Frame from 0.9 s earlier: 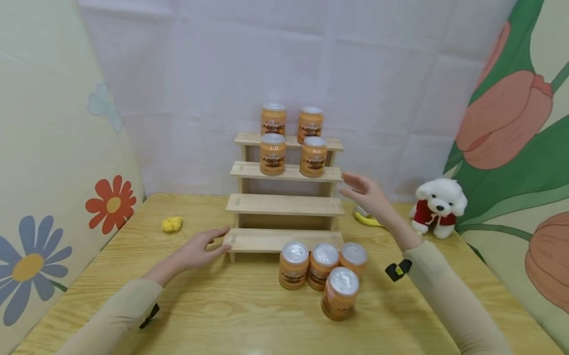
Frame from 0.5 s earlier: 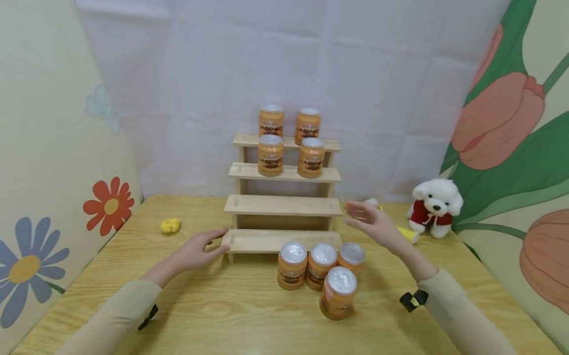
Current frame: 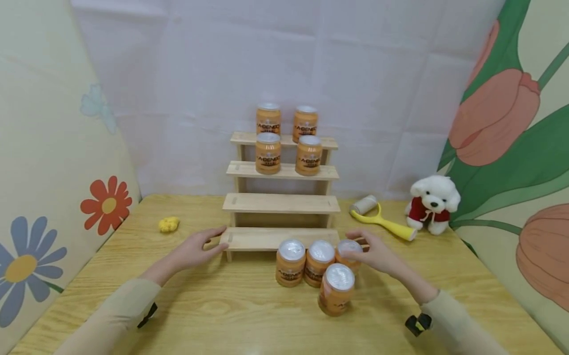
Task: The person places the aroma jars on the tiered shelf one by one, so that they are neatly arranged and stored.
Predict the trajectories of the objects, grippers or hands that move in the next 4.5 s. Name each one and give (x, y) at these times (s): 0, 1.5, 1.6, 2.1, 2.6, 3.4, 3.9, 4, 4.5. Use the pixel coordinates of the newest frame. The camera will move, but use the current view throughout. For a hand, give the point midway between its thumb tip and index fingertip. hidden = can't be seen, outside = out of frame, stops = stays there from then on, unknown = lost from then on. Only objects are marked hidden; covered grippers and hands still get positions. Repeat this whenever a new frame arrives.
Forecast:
orange aroma jar with silver lid: (349, 256) (360, 258) (360, 257) (366, 254) (360, 225) (313, 192) (280, 188) (277, 193) (270, 190)
right hand: (325, 242) (340, 247) (340, 247) (348, 239) (344, 211) (294, 178) (263, 177) (259, 179) (251, 179)

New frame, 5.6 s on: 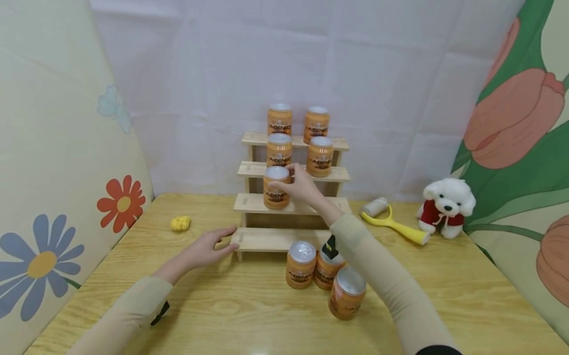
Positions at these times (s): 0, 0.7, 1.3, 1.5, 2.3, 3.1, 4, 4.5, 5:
orange aroma jar with silver lid: (347, 294) (347, 294) (347, 294) (347, 294) (348, 292) (365, 282) (363, 274) (372, 259) (367, 227)
right hand: (260, 176) (280, 188) (301, 218) (306, 232) (323, 279) (344, 266) (345, 261) (354, 246) (348, 213)

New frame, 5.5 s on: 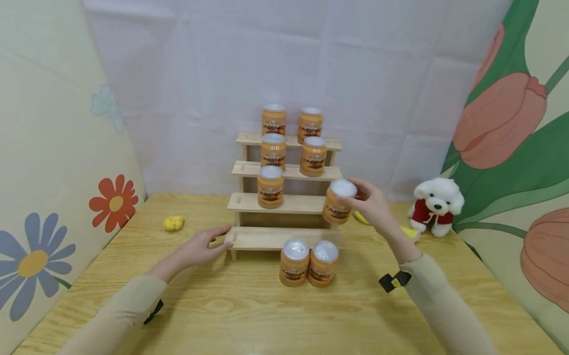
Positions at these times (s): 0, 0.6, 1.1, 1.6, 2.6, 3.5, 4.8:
orange aroma jar with silver lid: (339, 201) (318, 195) (313, 191) stops
orange aroma jar with silver lid: (323, 263) (323, 263) (323, 263) (323, 263) (323, 263) (316, 263) (278, 271)
orange aroma jar with silver lid: (294, 262) (294, 262) (294, 262) (294, 262) (294, 262) (288, 262) (249, 262)
right hand: (323, 187) (303, 182) (299, 181) (297, 179) (307, 206) (295, 249) (257, 258)

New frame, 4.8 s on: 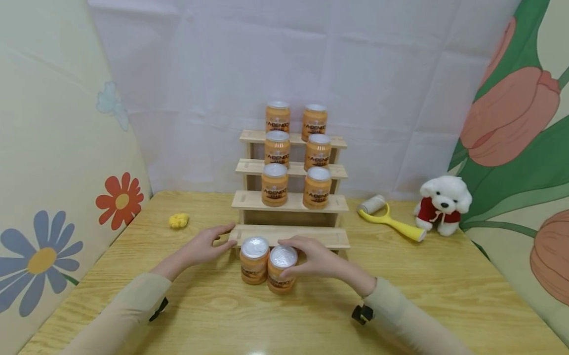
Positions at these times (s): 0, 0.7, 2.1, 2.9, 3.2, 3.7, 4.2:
orange aroma jar with silver lid: (282, 269) (291, 254) (320, 225) stops
right hand: (262, 256) (272, 241) (308, 212) (311, 208) (303, 211) (271, 228) (241, 238)

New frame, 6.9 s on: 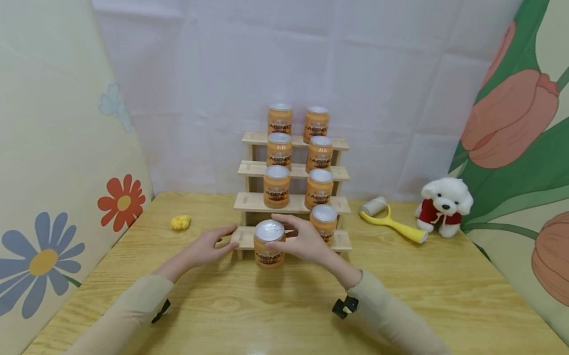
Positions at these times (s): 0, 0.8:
orange aroma jar with silver lid: (269, 244) (274, 225)
right hand: (251, 230) (259, 212)

